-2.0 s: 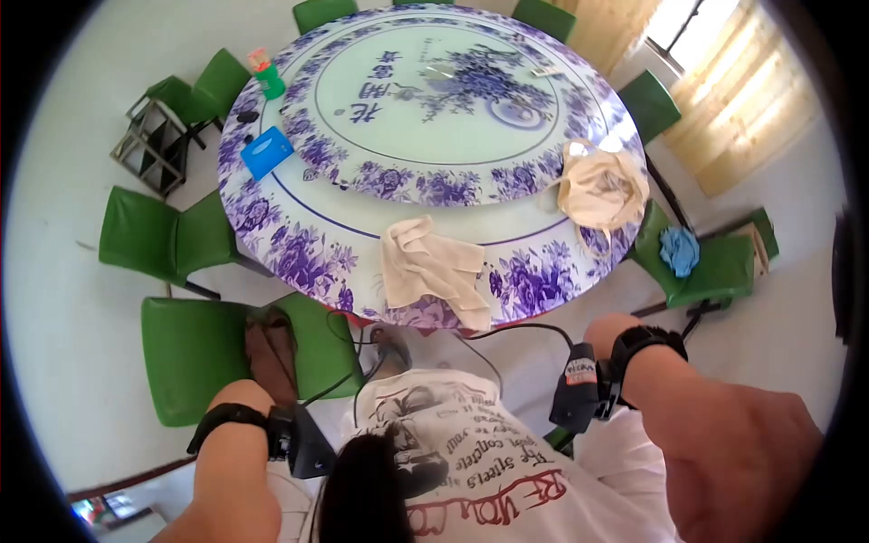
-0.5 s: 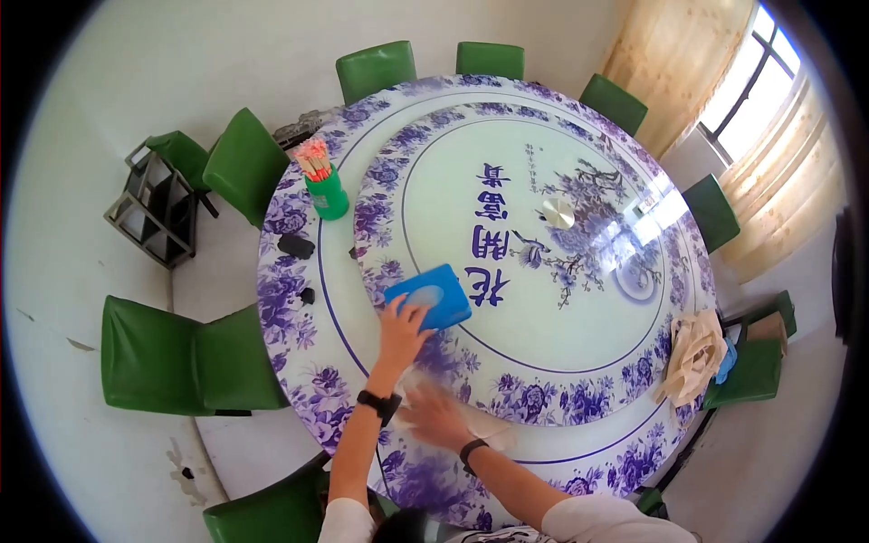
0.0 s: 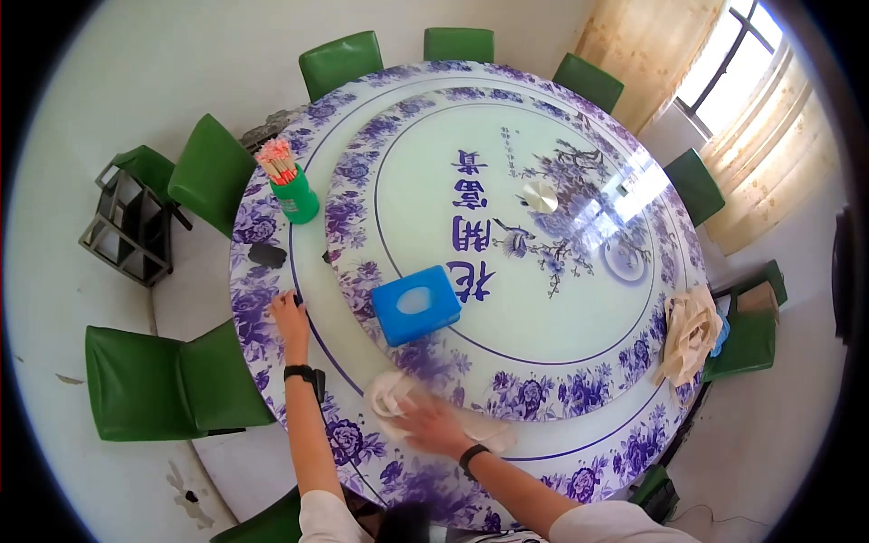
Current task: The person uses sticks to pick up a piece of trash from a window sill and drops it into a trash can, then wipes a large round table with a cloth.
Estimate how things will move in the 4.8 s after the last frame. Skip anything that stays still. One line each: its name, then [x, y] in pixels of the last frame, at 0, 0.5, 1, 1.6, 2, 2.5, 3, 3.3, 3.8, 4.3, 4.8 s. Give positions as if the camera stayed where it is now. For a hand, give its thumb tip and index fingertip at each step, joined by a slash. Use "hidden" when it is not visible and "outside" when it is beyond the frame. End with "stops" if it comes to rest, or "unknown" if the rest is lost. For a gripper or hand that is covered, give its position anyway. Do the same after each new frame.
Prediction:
cream wiping cloth: [414, 411] [413, 410] [412, 407] [412, 412] [412, 410] [419, 411] [614, 459] [622, 442] [628, 433] [629, 439] [645, 455]
black phone: [267, 255] [267, 255] [265, 252] [290, 274] [288, 280] [353, 403] [539, 480] [551, 467] [591, 452] [585, 453] [606, 460]
small black lumpy piece: [327, 257] [327, 257] [327, 257] [326, 268] [314, 289] [383, 429] hidden hidden hidden [566, 492] [563, 493]
left hand: [300, 307]/[289, 289] [332, 278]/[321, 253] [294, 264]/[280, 244] [333, 275]/[322, 246] [323, 295]/[313, 274] [386, 428]/[379, 405] [536, 522]/[554, 505] [553, 504]/[568, 485] [599, 480]/[600, 468] [582, 466]/[579, 455] [603, 472]/[598, 455]
right hand: [410, 436]/[396, 417] [411, 436]/[396, 417] [411, 437]/[396, 416] [411, 437]/[396, 417] [410, 436]/[396, 415] [417, 436]/[404, 424] [599, 498]/[595, 483] [598, 471]/[602, 452] [633, 461]/[634, 446] [635, 461]/[635, 454] [656, 465]/[657, 458]

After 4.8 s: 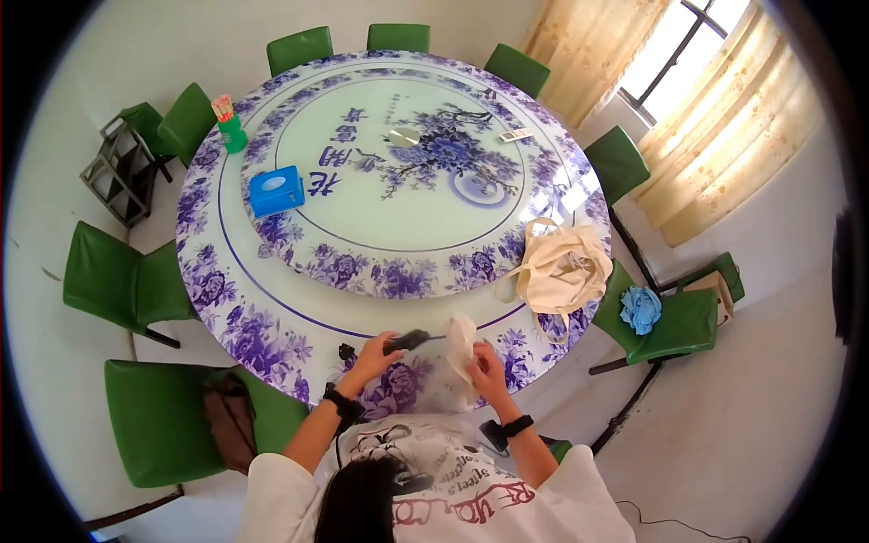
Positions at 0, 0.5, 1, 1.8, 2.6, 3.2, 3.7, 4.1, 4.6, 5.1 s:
cream wiping cloth: [462, 356] [385, 350] [444, 329] [452, 343] [452, 343] [455, 349] [452, 347] [372, 336] [488, 356] [418, 340]
black phone: [406, 342] [388, 377] [388, 373] [387, 369] [391, 374] [400, 376] [388, 373] [295, 341] stops
small black clip: hidden hidden hidden [329, 391] [341, 361] hidden hidden hidden hidden hidden
left hand: [401, 354]/[398, 334] [385, 359]/[397, 357] [373, 366]/[381, 361] [330, 404]/[325, 384] [344, 369]/[348, 354] [402, 381]/[406, 373] [390, 390]/[404, 372] [297, 358]/[296, 335] [351, 379]/[355, 359] [378, 343]/[385, 319]
right hand: [468, 364]/[468, 355] [387, 349]/[394, 336] [463, 324]/[463, 320] [397, 384]/[387, 354] [436, 375]/[435, 348] [437, 389]/[434, 365] [439, 365]/[437, 340] [356, 367]/[337, 344] [476, 381]/[485, 354] [423, 370]/[408, 353]

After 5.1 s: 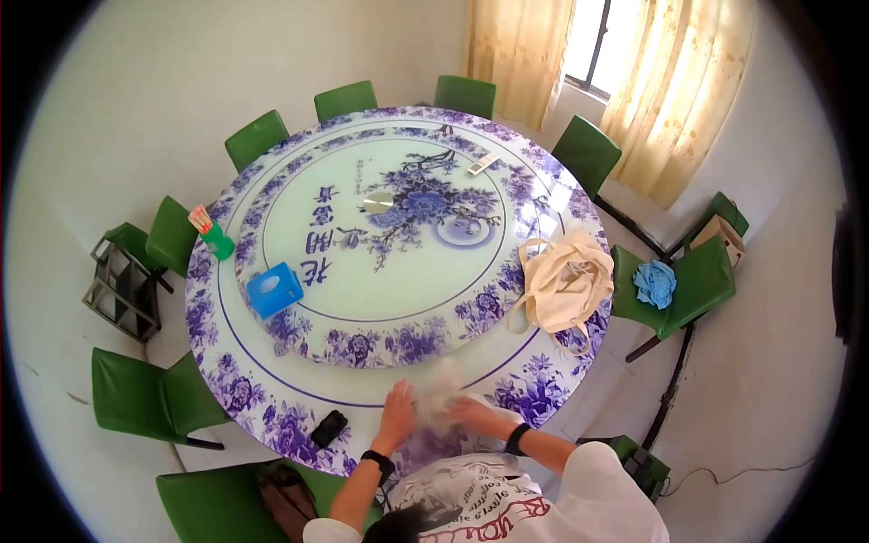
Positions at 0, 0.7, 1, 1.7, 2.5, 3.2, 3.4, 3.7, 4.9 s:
cream wiping cloth: [445, 396] [457, 301] [442, 296] [499, 282] [380, 327] [445, 290] [390, 299] [405, 296] [464, 261]
blue tissue box: [274, 289] [274, 289] [274, 289] [298, 289] [290, 307] [266, 352] [266, 334] stops
left hand: [409, 409]/[410, 385] [397, 375]/[375, 348] [428, 370]/[395, 347] [329, 326]/[302, 293] [298, 332]/[284, 319] [277, 363]/[260, 350] [317, 339]/[304, 320] [355, 346]/[337, 324] [346, 358]/[323, 339]
right hand: [458, 423]/[439, 412] [465, 307]/[459, 290] [442, 316]/[438, 295] [504, 299]/[499, 280] [396, 342]/[386, 335] [413, 316]/[418, 295] [357, 345]/[356, 320] [412, 309]/[409, 296] [489, 284]/[494, 265]

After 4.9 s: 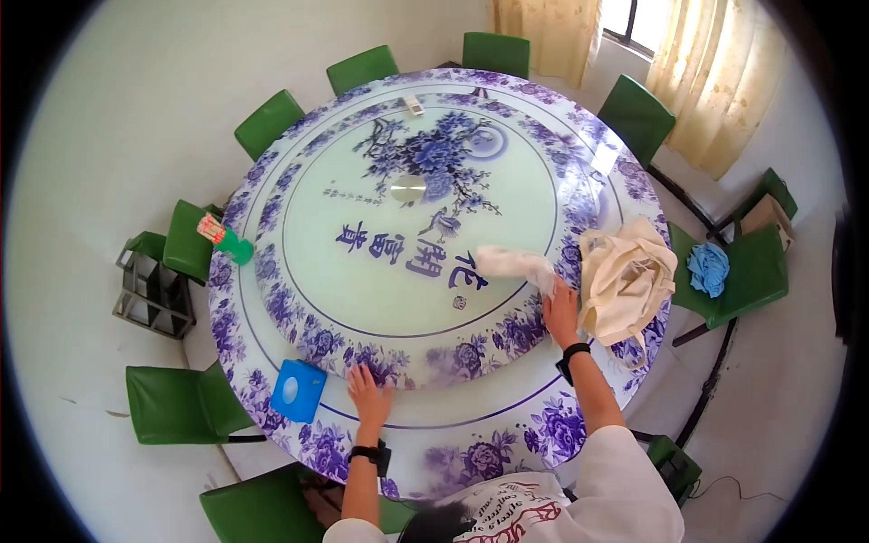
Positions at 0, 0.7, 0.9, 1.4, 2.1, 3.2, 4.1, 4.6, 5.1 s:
cream wiping cloth: [519, 269] [401, 311] [511, 298] [456, 310] [530, 288] [485, 353] [533, 281] [470, 309] [560, 252]
round floral glass turntable: [410, 231] [419, 223] [418, 221] [424, 224] [431, 218] [448, 204] [432, 215] stops
left hand: [390, 385]/[363, 366] [442, 389]/[421, 363] [420, 397]/[396, 376] [444, 394]/[418, 371] [411, 397]/[386, 372] [486, 377]/[489, 364] [383, 358]/[390, 365] [411, 365]/[420, 372] [412, 365]/[420, 371]
right hand: [548, 300]/[554, 278] [446, 357]/[431, 340] [557, 305]/[554, 283] [443, 369]/[444, 348] [536, 326]/[545, 313] [534, 370]/[533, 322] [525, 312]/[517, 291] [478, 338]/[459, 321] [567, 285]/[560, 265]

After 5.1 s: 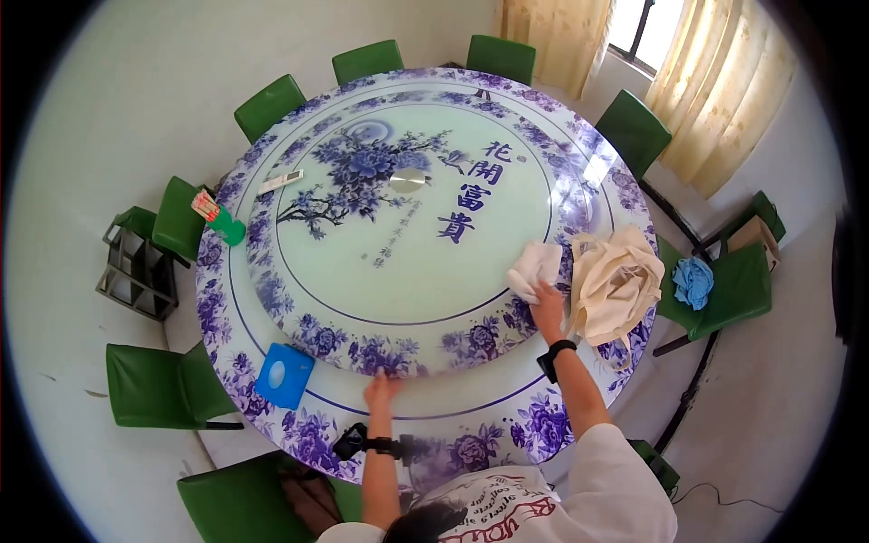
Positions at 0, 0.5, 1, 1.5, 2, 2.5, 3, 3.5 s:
cream wiping cloth: [535, 271] [394, 359] [544, 277] [413, 348] [587, 380] [403, 429] [561, 418] [541, 422]
black phone: [350, 441] [350, 441] [350, 441] [350, 441] [350, 441] [365, 445] [381, 454] [365, 448]
left hand: [382, 372]/[389, 377] [404, 377]/[405, 375] [349, 366]/[353, 370] [416, 380]/[421, 380] [413, 444]/[412, 434] [401, 478]/[391, 448] [540, 464]/[559, 435] [386, 460]/[363, 442]
right hand: [539, 304]/[533, 284] [403, 379]/[387, 372] [536, 304]/[539, 289] [428, 377]/[408, 364] [583, 412]/[581, 388] [414, 460]/[388, 459] [579, 450]/[561, 439] [554, 452]/[532, 441]

